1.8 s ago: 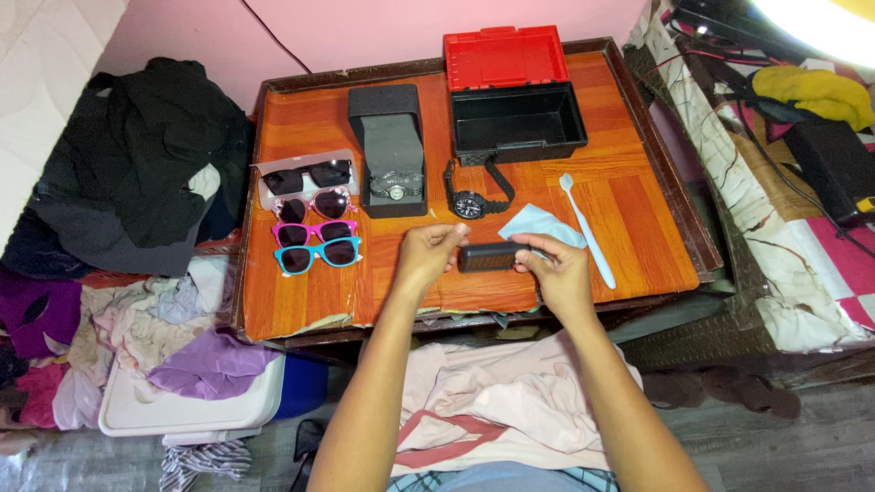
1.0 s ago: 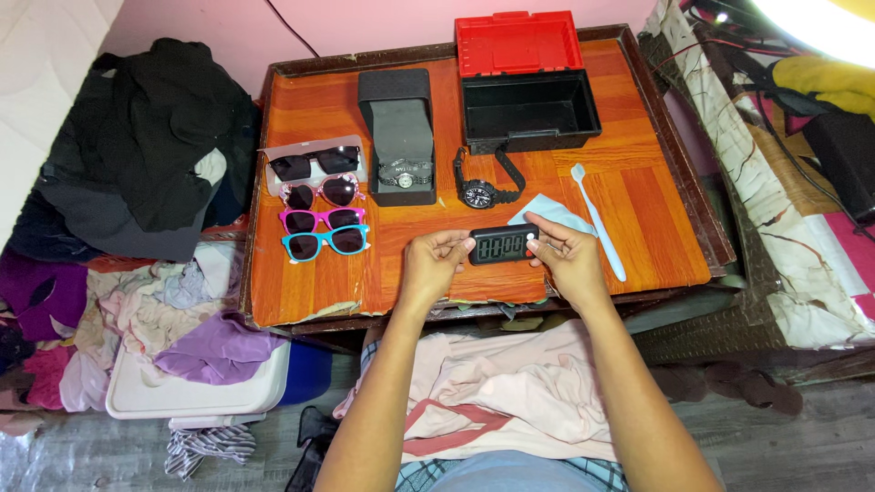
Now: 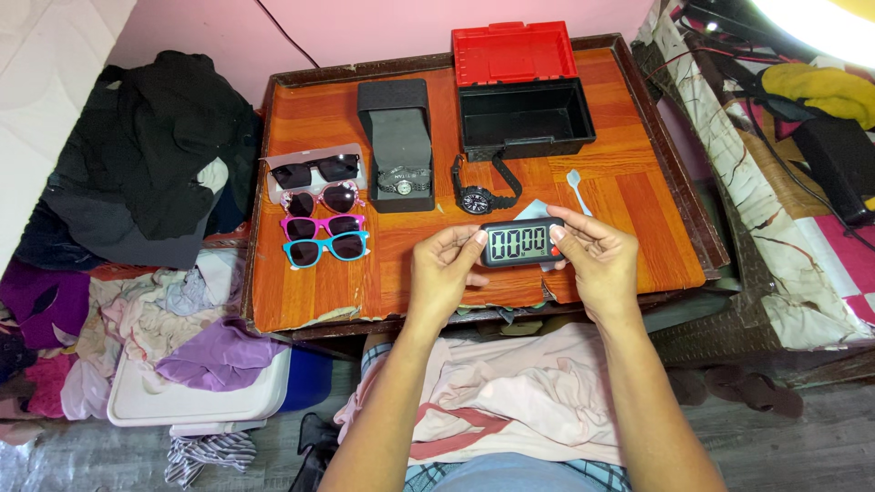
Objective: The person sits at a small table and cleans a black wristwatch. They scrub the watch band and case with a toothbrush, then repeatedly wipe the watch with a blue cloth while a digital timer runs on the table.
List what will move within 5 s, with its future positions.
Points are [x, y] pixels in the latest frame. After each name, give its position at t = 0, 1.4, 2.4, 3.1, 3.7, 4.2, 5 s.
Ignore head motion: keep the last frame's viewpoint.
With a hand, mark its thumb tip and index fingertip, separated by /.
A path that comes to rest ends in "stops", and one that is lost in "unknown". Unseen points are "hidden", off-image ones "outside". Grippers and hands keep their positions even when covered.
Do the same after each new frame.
black digital timer: [522, 243] [576, 204] [619, 111] [619, 97] stops
black wristwatch: [476, 201] [476, 201] [476, 201] [476, 201] [482, 180] [493, 211] [496, 244]
pale blue toothbrush: [587, 212] [587, 212] [587, 212] [587, 212] [596, 174] [558, 181] [562, 205]
left hand: [481, 236]/[486, 230] [540, 190]/[538, 183] [603, 151]/[608, 138] [510, 186]/[513, 172] [481, 184]/[487, 170] [510, 194]/[499, 179] [505, 245]/[494, 195]
right hand: [551, 230]/[548, 207] [609, 203]/[604, 172] [642, 113]/[640, 98] [578, 192]/[576, 176] [595, 182]/[604, 175] [567, 192]/[558, 186] [556, 211]/[554, 206]

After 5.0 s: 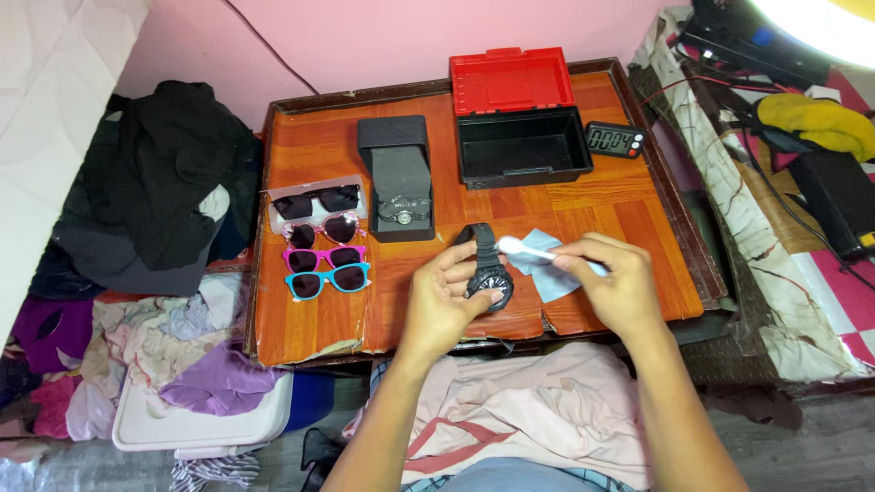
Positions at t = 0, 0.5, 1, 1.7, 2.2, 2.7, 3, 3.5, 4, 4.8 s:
black wristwatch: [489, 286] [490, 292] [490, 299] [496, 300] [502, 295] [495, 294] [493, 293] [493, 289] [493, 283] [474, 261]
pale blue toothbrush: [554, 257] [532, 268] [560, 250] [536, 270] [573, 253] [557, 263] [557, 265] [553, 284] [582, 280] [532, 294]
left hand: [498, 293]/[487, 240] [496, 300]/[478, 241] [495, 309]/[471, 240] [501, 310]/[478, 236] [505, 316]/[481, 233] [499, 314]/[477, 235] [495, 314]/[474, 235] [491, 309]/[488, 238] [483, 304]/[483, 232] [462, 274]/[454, 232]
right hand: [549, 261]/[547, 255] [547, 268]/[544, 262] [557, 254]/[554, 248] [552, 271]/[549, 264] [567, 260]/[565, 253] [562, 268]/[559, 266] [559, 271]/[557, 265] [558, 286]/[553, 282] [573, 284]/[567, 279] [542, 302]/[539, 295]

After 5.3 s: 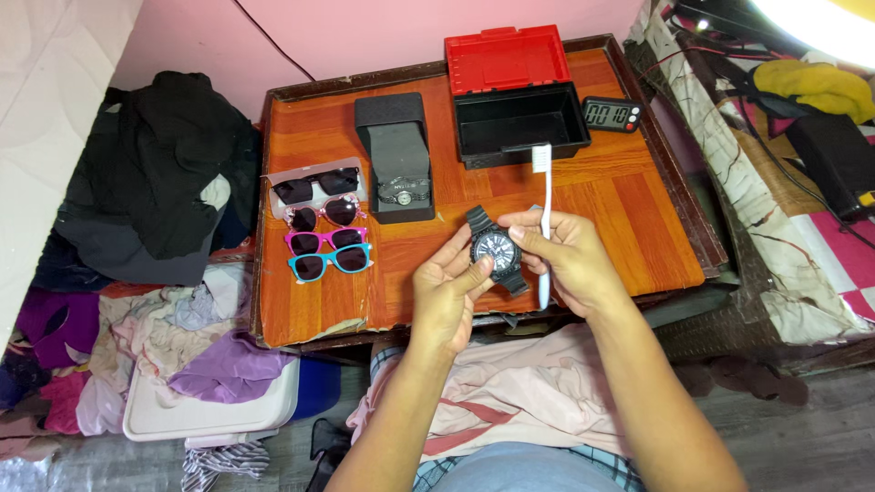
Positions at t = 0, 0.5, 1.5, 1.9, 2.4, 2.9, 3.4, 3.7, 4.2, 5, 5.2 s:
black wristwatch: [495, 251] [505, 235] [478, 224] [467, 222] [456, 221] [455, 221] [455, 218] [453, 218] [451, 225] [461, 226] [470, 224]
pale blue toothbrush: [545, 227] [548, 222] [570, 249] [547, 277] [560, 272] [548, 279] [539, 283] [537, 285] [553, 286] [555, 259] [538, 265]
left hand: [490, 260]/[477, 224] [511, 284]/[513, 254] [495, 294]/[496, 242] [485, 282]/[486, 236] [477, 279]/[475, 236] [475, 280]/[475, 238] [475, 278]/[473, 236] [475, 279]/[471, 233] [478, 278]/[473, 232] [483, 290]/[485, 248] [488, 289]/[489, 247]
right hand: [515, 232]/[502, 223] [526, 217]/[512, 224] [564, 258]/[557, 240] [555, 275]/[543, 264] [556, 280]/[545, 269] [552, 287]/[537, 275] [551, 288]/[537, 275] [553, 288]/[537, 278] [555, 289]/[542, 277] [552, 266]/[541, 251] [548, 272]/[536, 256]

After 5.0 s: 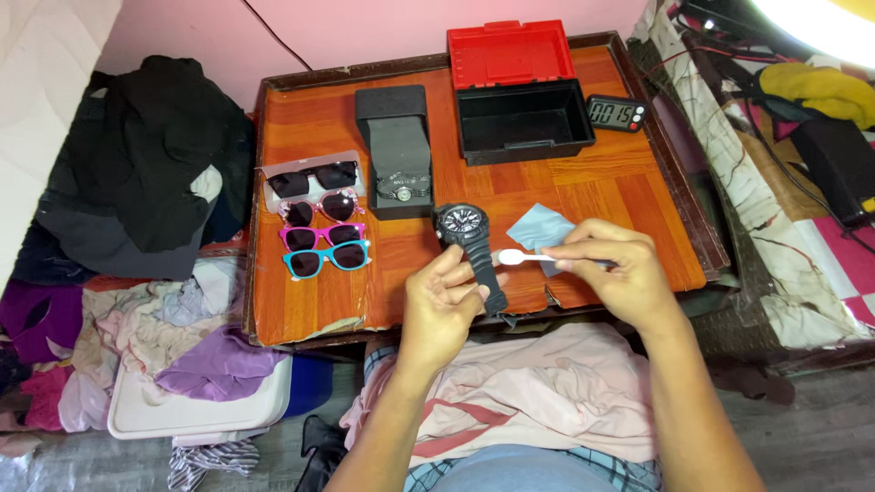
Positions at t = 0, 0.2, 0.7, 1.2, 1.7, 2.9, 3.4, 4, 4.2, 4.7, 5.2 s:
black wristwatch: [463, 224] [472, 222] [470, 224] [492, 242] [515, 247] [505, 275] [510, 273] [510, 277] [506, 275] [504, 274] [515, 303]
pale blue toothbrush: [559, 258] [542, 265] [549, 254] [565, 239] [562, 239] [538, 263] [557, 248] [566, 251] [562, 248] [567, 229] [556, 236]
left hand: [485, 290]/[487, 247] [490, 289]/[492, 246] [487, 292]/[489, 248] [488, 302]/[507, 265] [513, 309]/[524, 269] [495, 297]/[507, 289] [498, 300]/[511, 270] [494, 302]/[509, 275] [491, 300]/[506, 277] [499, 301]/[511, 285] [517, 320]/[538, 308]
right hand: [557, 266]/[545, 251] [553, 272]/[540, 256] [548, 261]/[538, 243] [560, 242]/[545, 225] [538, 255]/[524, 223] [547, 267]/[534, 252] [557, 253]/[546, 238] [563, 256]/[551, 240] [562, 260]/[550, 246] [564, 238]/[547, 228] [538, 247]/[522, 213]

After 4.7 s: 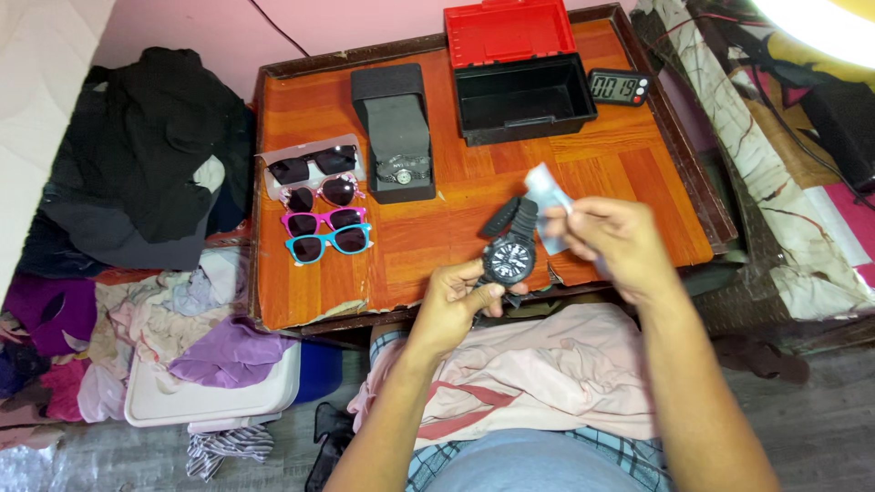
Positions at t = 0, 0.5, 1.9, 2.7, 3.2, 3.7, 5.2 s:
black wristwatch: [509, 260] [520, 288] [509, 298] [507, 296] [504, 297] [506, 296] [503, 331]
pale blue toothbrush: [571, 213] [561, 219] [569, 252] [557, 250] [554, 252] [558, 258] [548, 242]
left hand: [504, 287]/[516, 270] [522, 305]/[543, 293] [509, 290]/[508, 253] [507, 295]/[508, 261] [503, 293]/[500, 250] [503, 292]/[498, 246] [498, 302]/[491, 235]
right hand: [569, 222]/[552, 213] [541, 230]/[526, 198] [560, 260]/[548, 247] [552, 258]/[540, 246] [545, 257]/[535, 243] [557, 266]/[548, 254] [551, 249]/[539, 234]

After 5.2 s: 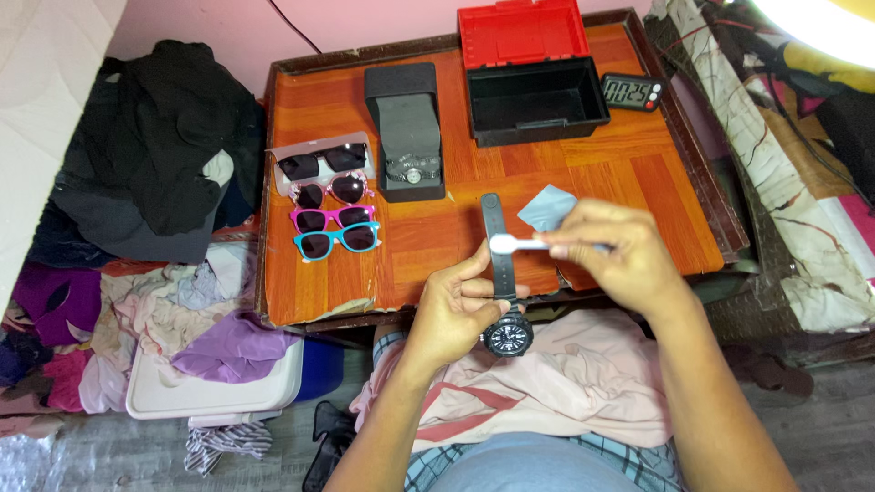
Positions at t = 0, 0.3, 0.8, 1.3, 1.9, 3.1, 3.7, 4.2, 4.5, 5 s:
black wristwatch: [509, 333] [509, 333] [508, 331] [512, 342] [525, 342] [496, 347] [487, 342] stops
pale blue toothbrush: [558, 245] [568, 246] [576, 250] [557, 226] [560, 212] [581, 242] [554, 254] [556, 254] [555, 253] [545, 259]
left hand: [504, 304]/[499, 236] [505, 308]/[494, 234] [500, 302]/[483, 231] [509, 311]/[503, 237] [533, 327]/[544, 269] [505, 278]/[506, 252] [494, 271]/[492, 241] [492, 272]/[490, 241] [490, 270]/[488, 238] [482, 265]/[482, 238]
right hand: [561, 251]/[549, 236] [567, 253]/[555, 240] [565, 259]/[552, 244] [554, 233]/[548, 219] [526, 226]/[524, 226] [572, 251]/[564, 229] [552, 262]/[541, 242] [549, 261]/[538, 238] [548, 262]/[537, 240] [542, 261]/[530, 241]

